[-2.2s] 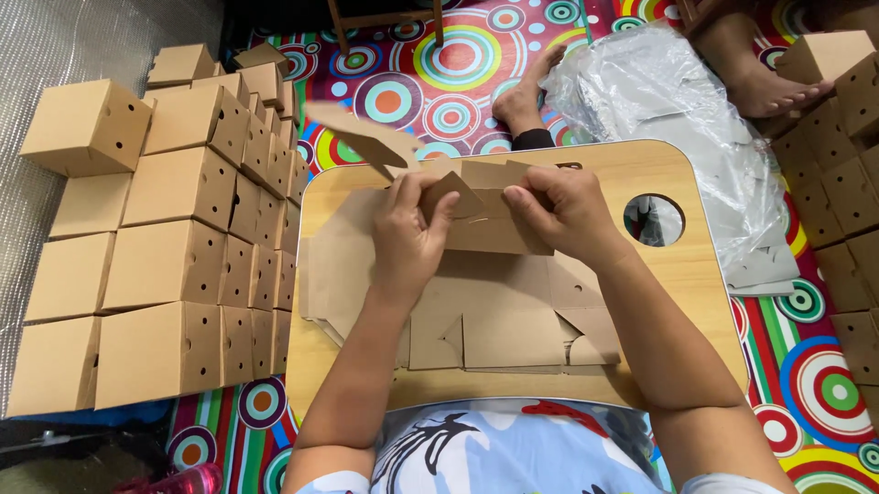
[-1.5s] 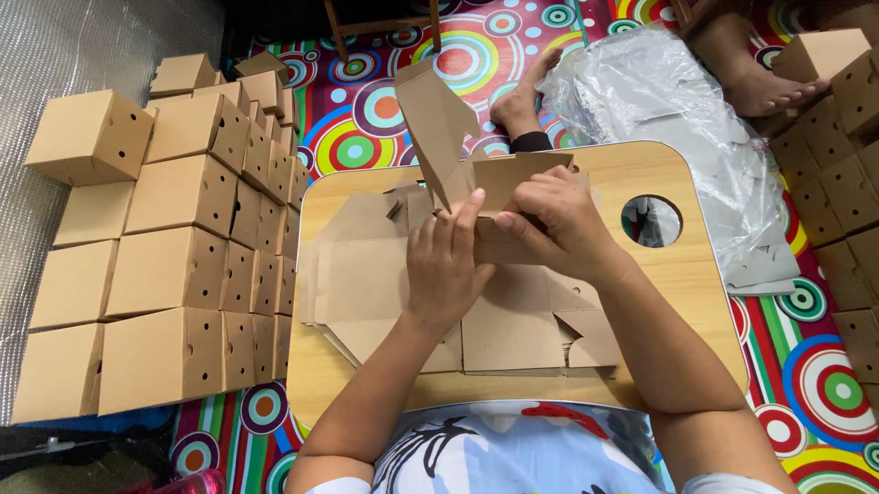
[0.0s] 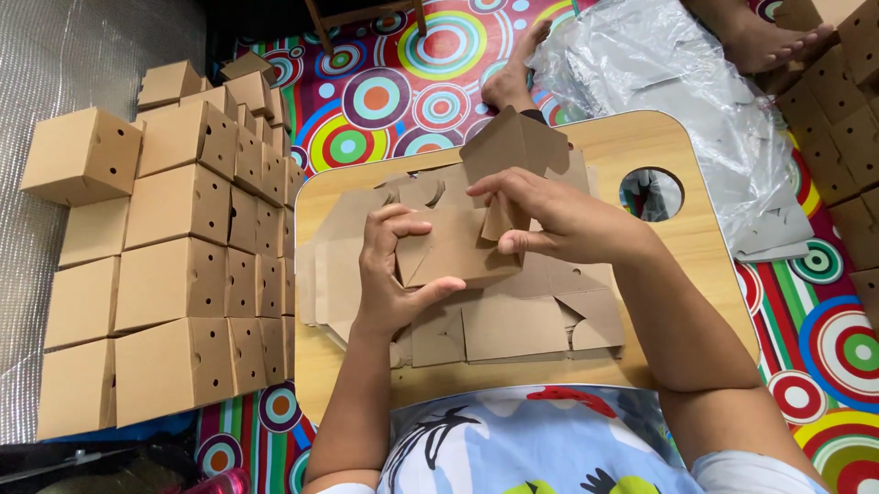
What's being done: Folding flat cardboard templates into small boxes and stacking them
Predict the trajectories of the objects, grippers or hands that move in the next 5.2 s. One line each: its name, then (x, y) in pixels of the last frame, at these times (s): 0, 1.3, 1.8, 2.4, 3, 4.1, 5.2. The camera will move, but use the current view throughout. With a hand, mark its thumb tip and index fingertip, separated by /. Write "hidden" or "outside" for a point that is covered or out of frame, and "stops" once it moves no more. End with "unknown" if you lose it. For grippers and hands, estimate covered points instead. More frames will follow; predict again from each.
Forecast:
brown cardboard box folded from a template: (470, 233) (465, 247) (474, 239) (448, 240) (422, 247) (446, 235) (435, 239)
left hand: (465, 290)/(423, 232) (474, 297)/(436, 230) (474, 284)/(442, 218) (465, 277)/(412, 205) (418, 286)/(357, 195) (483, 290)/(417, 226) (428, 245)/(386, 192)
right hand: (490, 244)/(476, 193) (469, 256)/(437, 216) (508, 156)/(488, 129) (467, 311)/(435, 198) (536, 261)/(464, 199) (498, 229)/(452, 221) (471, 204)/(451, 165)

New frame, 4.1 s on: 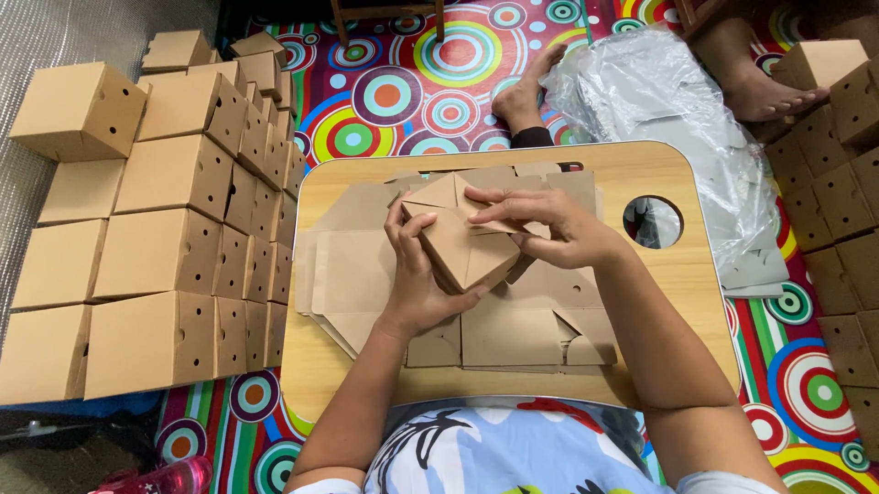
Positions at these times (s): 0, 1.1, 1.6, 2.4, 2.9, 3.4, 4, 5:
brown cardboard box folded from a template: (464, 233) (453, 236) (446, 227) (438, 227) (403, 212) (297, 198) (34, 180) (89, 165)
brown cardboard box folded from a template: (474, 302) (474, 302) (474, 302) (474, 302) (474, 302) (474, 302) (474, 302) (467, 261)
left hand: (491, 293)/(434, 221) (443, 242)/(404, 185) (438, 238)/(383, 173) (438, 233)/(379, 174) (455, 250)/(351, 193) (276, 221)/(284, 226) (41, 190)/(45, 218) (483, 195)/(473, 167)
right hand: (516, 234)/(472, 220) (491, 206)/(475, 166) (487, 198)/(468, 168) (484, 217)/(459, 181) (449, 281)/(453, 189) (433, 269)/(422, 242) (446, 254)/(439, 220) (556, 178)/(571, 158)

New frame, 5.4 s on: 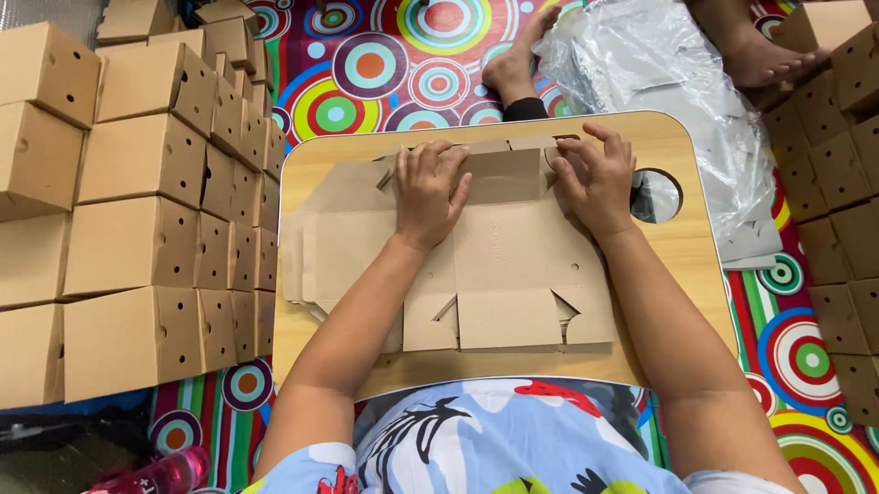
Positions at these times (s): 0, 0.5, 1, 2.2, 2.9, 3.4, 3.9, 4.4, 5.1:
brown cardboard box folded from a template: (467, 250) (470, 252) (471, 255) (463, 260) (471, 258) (464, 246) (470, 235) (472, 227) (482, 204)
left hand: (469, 176)/(466, 152) (481, 192)/(472, 199) (472, 193)/(467, 201) (493, 207)/(496, 187) (484, 196)/(494, 186) (511, 366)/(515, 289) (478, 263)/(483, 261) (491, 260)/(494, 257) (419, 250)/(358, 217)
right hand: (559, 160)/(561, 144) (575, 162)/(600, 122) (595, 162)/(597, 157) (505, 192)/(516, 203) (593, 303)/(560, 273) (578, 273)/(578, 273) (537, 252)/(553, 242) (518, 255)/(532, 243) (537, 168)/(529, 141)

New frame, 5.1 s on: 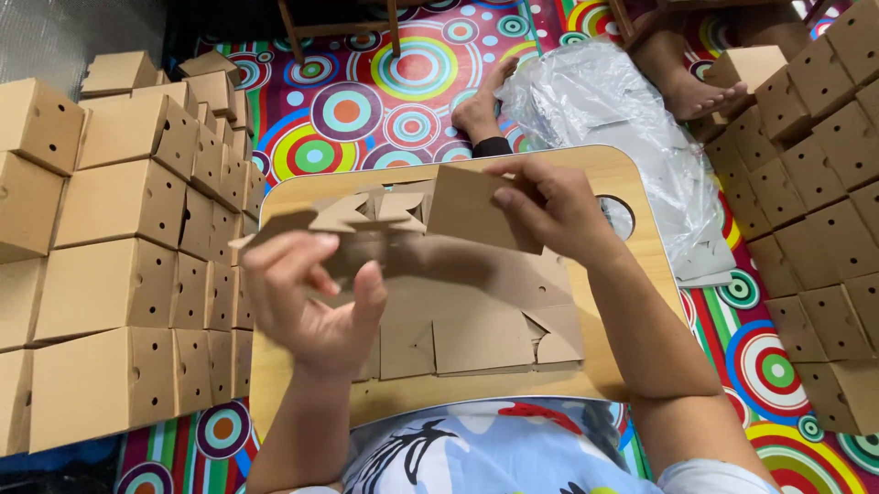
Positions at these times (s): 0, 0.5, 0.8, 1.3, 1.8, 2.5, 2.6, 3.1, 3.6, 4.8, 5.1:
brown cardboard box folded from a template: (446, 226) (450, 218) (446, 214) (458, 209) (430, 214) (446, 246) (446, 248) (444, 248) (445, 250) (430, 238) (397, 228)
left hand: (388, 268)/(331, 240) (439, 211)/(428, 175) (441, 214)/(429, 178) (463, 265)/(448, 206) (392, 313)/(371, 260) (452, 299)/(413, 217) (452, 302)/(413, 218) (455, 299)/(415, 226) (457, 299)/(417, 220) (383, 238)/(348, 206) (328, 232)/(385, 200)
right hand: (497, 193)/(488, 170) (480, 200)/(467, 187) (471, 203)/(460, 193) (486, 238)/(485, 215) (494, 297)/(513, 144) (453, 247)/(446, 191) (454, 250)/(444, 191) (460, 226)/(447, 173) (474, 236)/(446, 212) (451, 289)/(433, 190) (432, 287)/(429, 207)

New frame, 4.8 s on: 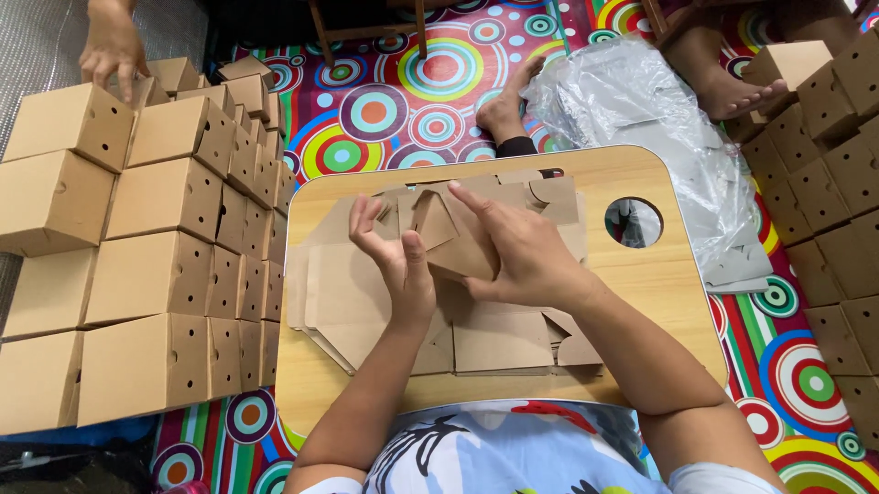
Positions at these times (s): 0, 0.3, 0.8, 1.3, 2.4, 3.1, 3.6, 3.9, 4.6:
brown cardboard box folded from a template: (453, 236) (421, 226) (465, 246) (458, 247) (445, 249) (431, 239) (430, 242) (425, 242) (393, 234)
left hand: (407, 235)/(375, 204) (355, 229)/(410, 199) (486, 307)/(443, 243) (484, 306)/(431, 245) (448, 272)/(398, 203) (431, 241)/(380, 182) (423, 240)/(373, 183) (429, 252)/(360, 197) (373, 253)/(360, 242)
right hand: (473, 287)/(457, 189) (454, 284)/(452, 206) (482, 224)/(448, 201) (506, 223)/(465, 228) (488, 207)/(464, 174) (477, 213)/(456, 185) (474, 229)/(447, 188) (475, 239)/(436, 199) (431, 271)/(394, 272)

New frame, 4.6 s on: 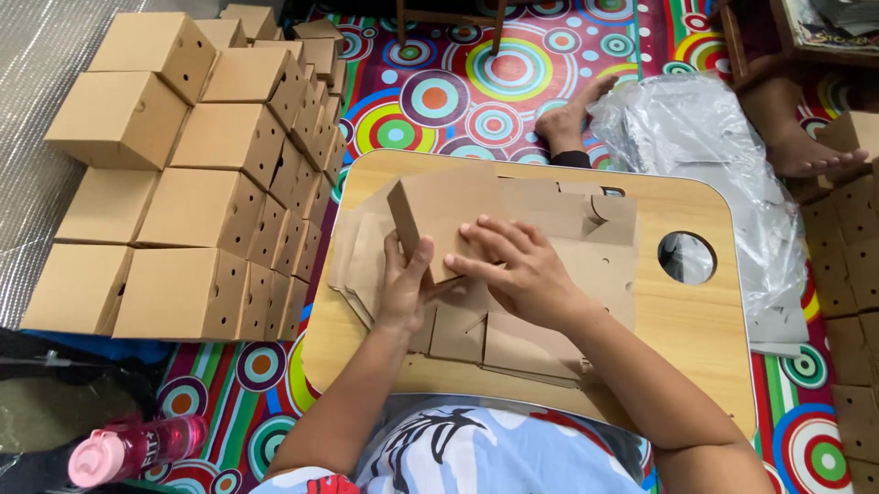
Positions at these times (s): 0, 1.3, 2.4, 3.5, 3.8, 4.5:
brown cardboard box folded from a template: (446, 222) (79, 184) (134, 196) stops
flat brown cardboard template: (488, 299) (488, 299) (536, 273) (529, 277) stops
left hand: (430, 236)/(413, 224) (50, 203)/(30, 228) (512, 214)/(499, 186) (502, 217)/(491, 185) (506, 213)/(492, 184) (498, 214)/(476, 182)
right hand: (483, 267)/(450, 260) (476, 261)/(474, 248) (595, 224)/(640, 187) (593, 219)/(613, 192) (591, 216)/(609, 195) (595, 218)/(626, 194)

